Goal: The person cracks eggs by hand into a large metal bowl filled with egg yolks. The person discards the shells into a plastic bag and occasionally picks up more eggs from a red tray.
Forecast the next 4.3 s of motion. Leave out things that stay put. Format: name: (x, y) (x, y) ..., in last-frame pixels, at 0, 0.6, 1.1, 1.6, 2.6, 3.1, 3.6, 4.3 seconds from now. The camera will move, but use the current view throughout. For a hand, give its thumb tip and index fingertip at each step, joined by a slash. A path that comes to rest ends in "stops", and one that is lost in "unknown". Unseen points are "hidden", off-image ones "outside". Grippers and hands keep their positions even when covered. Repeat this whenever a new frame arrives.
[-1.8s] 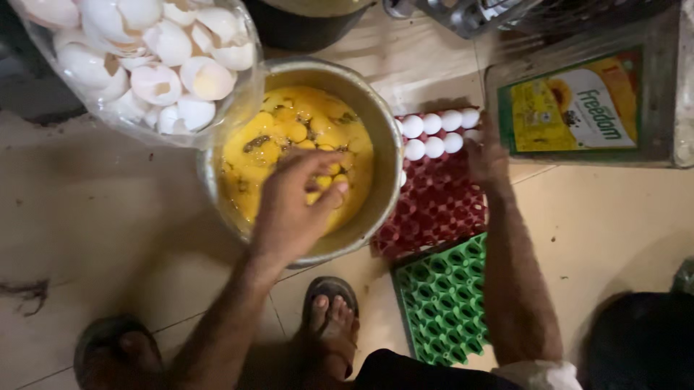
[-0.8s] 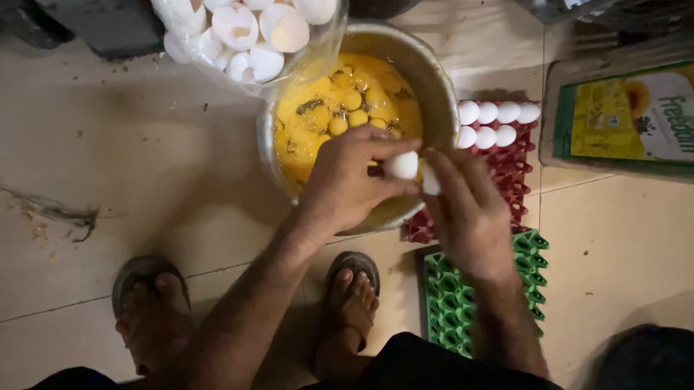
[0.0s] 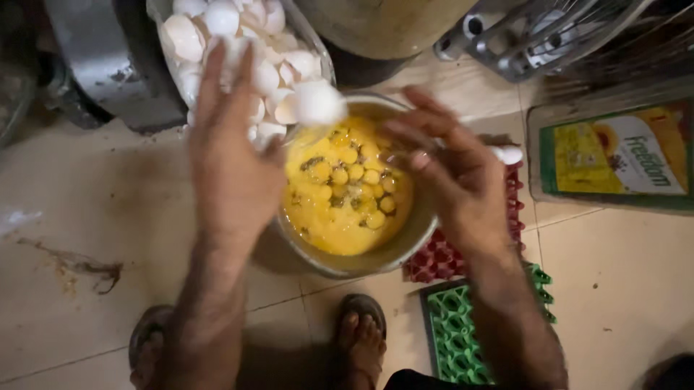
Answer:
white egg: (488, 162) (489, 162) (480, 212) (413, 218) (382, 178) hidden hidden hidden
white egg: (468, 166) (468, 166) (468, 166) (468, 166) (468, 166) (462, 155) (414, 236) (393, 196)
left hand: (282, 134)/(253, 46) (357, 177)/(328, 99) (292, 123)/(227, 42) (402, 233)/(409, 202) (368, 181)/(359, 120) (281, 157)/(254, 114) (393, 208)/(398, 211) (382, 216)/(373, 125)
right hand: (425, 166)/(421, 137) (487, 149)/(505, 126) (463, 211)/(469, 200) (407, 230)/(420, 203) (402, 199)/(405, 179) (460, 156)/(480, 135) (404, 242)/(420, 213) (419, 224)/(425, 187)

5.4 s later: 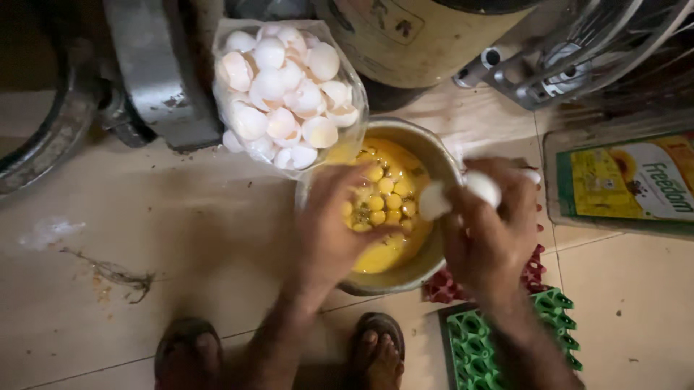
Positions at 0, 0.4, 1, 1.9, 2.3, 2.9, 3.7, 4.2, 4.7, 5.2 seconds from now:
clear plastic bag of eggshells: (287, 95) (289, 102) (282, 98) (278, 82) (292, 84) (292, 132) stops
white egg: (466, 222) (466, 222) (466, 222) (466, 222) (466, 222) (466, 222) (440, 266) (447, 233) (415, 190) hidden
left hand: (399, 227)/(368, 165) (270, 120)/(246, 129) (209, 40)/(202, 55) (243, 61)/(222, 90) (243, 81)/(239, 96) (316, 178)/(300, 167) (433, 274)/(440, 250) (418, 250)/(423, 212) (395, 182)/(365, 132) (376, 220)/(373, 173)
right hand: (445, 195)/(444, 178) (384, 98)/(391, 86) (347, 82)/(349, 98) (343, 62)/(363, 94) (343, 65)/(350, 95) (490, 214)/(521, 192) (429, 274)/(441, 244) (464, 254)/(468, 217) (432, 233)/(435, 204) (468, 214)/(491, 187)

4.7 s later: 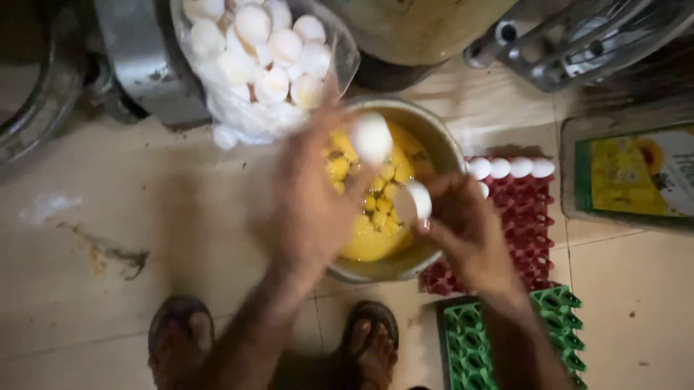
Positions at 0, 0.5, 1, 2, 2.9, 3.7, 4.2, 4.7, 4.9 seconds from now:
white egg: (483, 190) (468, 187) (416, 256) (416, 213) hidden hidden hidden hidden hidden
white egg: hidden hidden hidden hidden (457, 191) (416, 233) (405, 216) hidden hidden
left hand: (372, 159)/(336, 104) (359, 201)/(354, 151) (418, 230)/(420, 238) (402, 224)/(399, 181) (391, 197)/(384, 161) (420, 250)/(421, 208) (392, 230)/(398, 190) (254, 144)/(194, 89) (357, 200)/(349, 154)
right hand: (413, 214)/(418, 185) (461, 197)/(485, 170) (418, 269)/(432, 241) (434, 234)/(436, 205) (443, 198)/(458, 163) (422, 244)/(425, 213) (425, 229)/(430, 206) (473, 149)/(476, 112) (444, 179)/(441, 155)

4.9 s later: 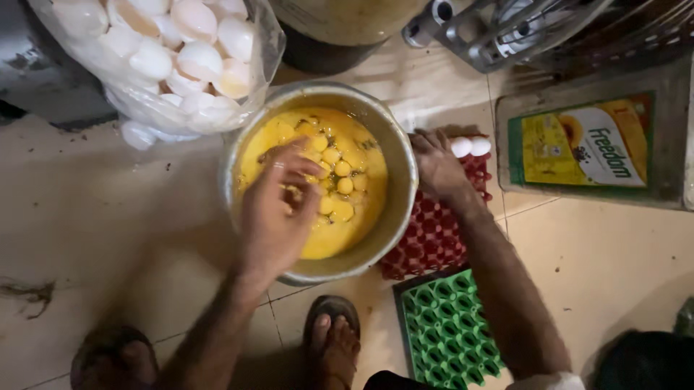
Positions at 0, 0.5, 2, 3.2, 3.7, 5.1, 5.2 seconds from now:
white egg: (424, 154) (424, 154) (424, 154) (377, 218) (397, 208) hidden hidden
left hand: (314, 193)/(303, 144) (376, 212)/(376, 226) (199, 135)/(130, 89) (346, 195)/(358, 176) (367, 217)/(369, 165) (347, 206)/(327, 182) (340, 207)/(331, 182)
right hand: (404, 164)/(399, 140) (394, 258)/(408, 231) (441, 140)/(440, 110) (393, 240)/(396, 204) (385, 209)/(394, 189) (312, 85)/(298, 22) (438, 89)/(442, 68)

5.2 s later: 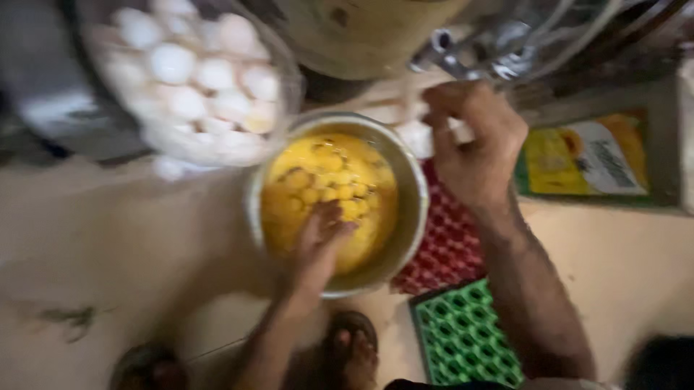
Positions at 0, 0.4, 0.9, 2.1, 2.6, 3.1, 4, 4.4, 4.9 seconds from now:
white egg: hidden (456, 160) (383, 253) (365, 240) (379, 235) (332, 187) hidden hidden hidden
white egg: (479, 174) (479, 174) (479, 174) (479, 174) (479, 174) (479, 174) (494, 186) (391, 258) (382, 247)
left hand: (349, 225)/(339, 202) (365, 236)/(364, 223) (387, 255)/(390, 233) (368, 255)/(366, 217) (366, 260)/(370, 223) (324, 183)/(292, 133) (372, 241)/(368, 221) (391, 260)/(395, 239) (380, 258)/(382, 220)
right hand: (435, 111)/(438, 92) (459, 176)/(439, 156) (378, 265)/(386, 234) (367, 254)/(368, 222) (398, 252)/(399, 220) (358, 215)/(359, 191) (493, 185)/(502, 176) (386, 262)/(397, 236) (380, 257)/(391, 227)

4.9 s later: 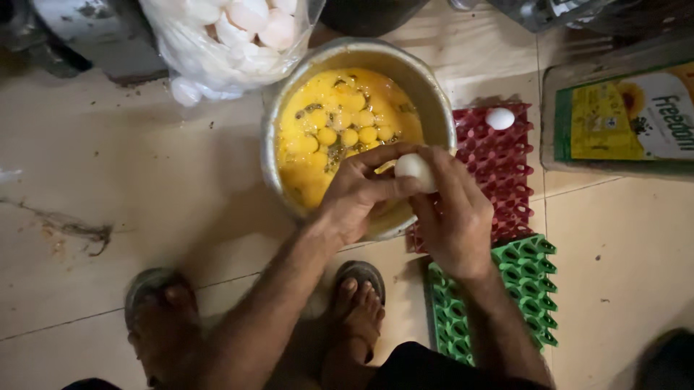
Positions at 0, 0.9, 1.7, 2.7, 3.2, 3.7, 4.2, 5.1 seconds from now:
red egg tray: (490, 175) (490, 175) (490, 175) (490, 175) (490, 175) (490, 175) (490, 175) (523, 221)
white egg: (415, 173) (386, 114) hidden hidden hidden hidden hidden hidden
white egg: (500, 119) (500, 119) (475, 171) (398, 175) (413, 159) (397, 167) hidden hidden
left hand: (413, 184)/(417, 147) (374, 105)/(316, 17) (405, 178)/(401, 163) (399, 195)/(401, 152) (389, 182)/(399, 131) (389, 159)/(385, 112) (309, 38)/outside (368, 212)/(371, 161)
right hand: (414, 182)/(430, 148) (419, 162)/(432, 135) (469, 178)/(476, 160) (399, 193)/(406, 155) (437, 177)/(436, 143) (405, 185)/(408, 149) (460, 112)/(466, 47) (621, 221)/(624, 220)

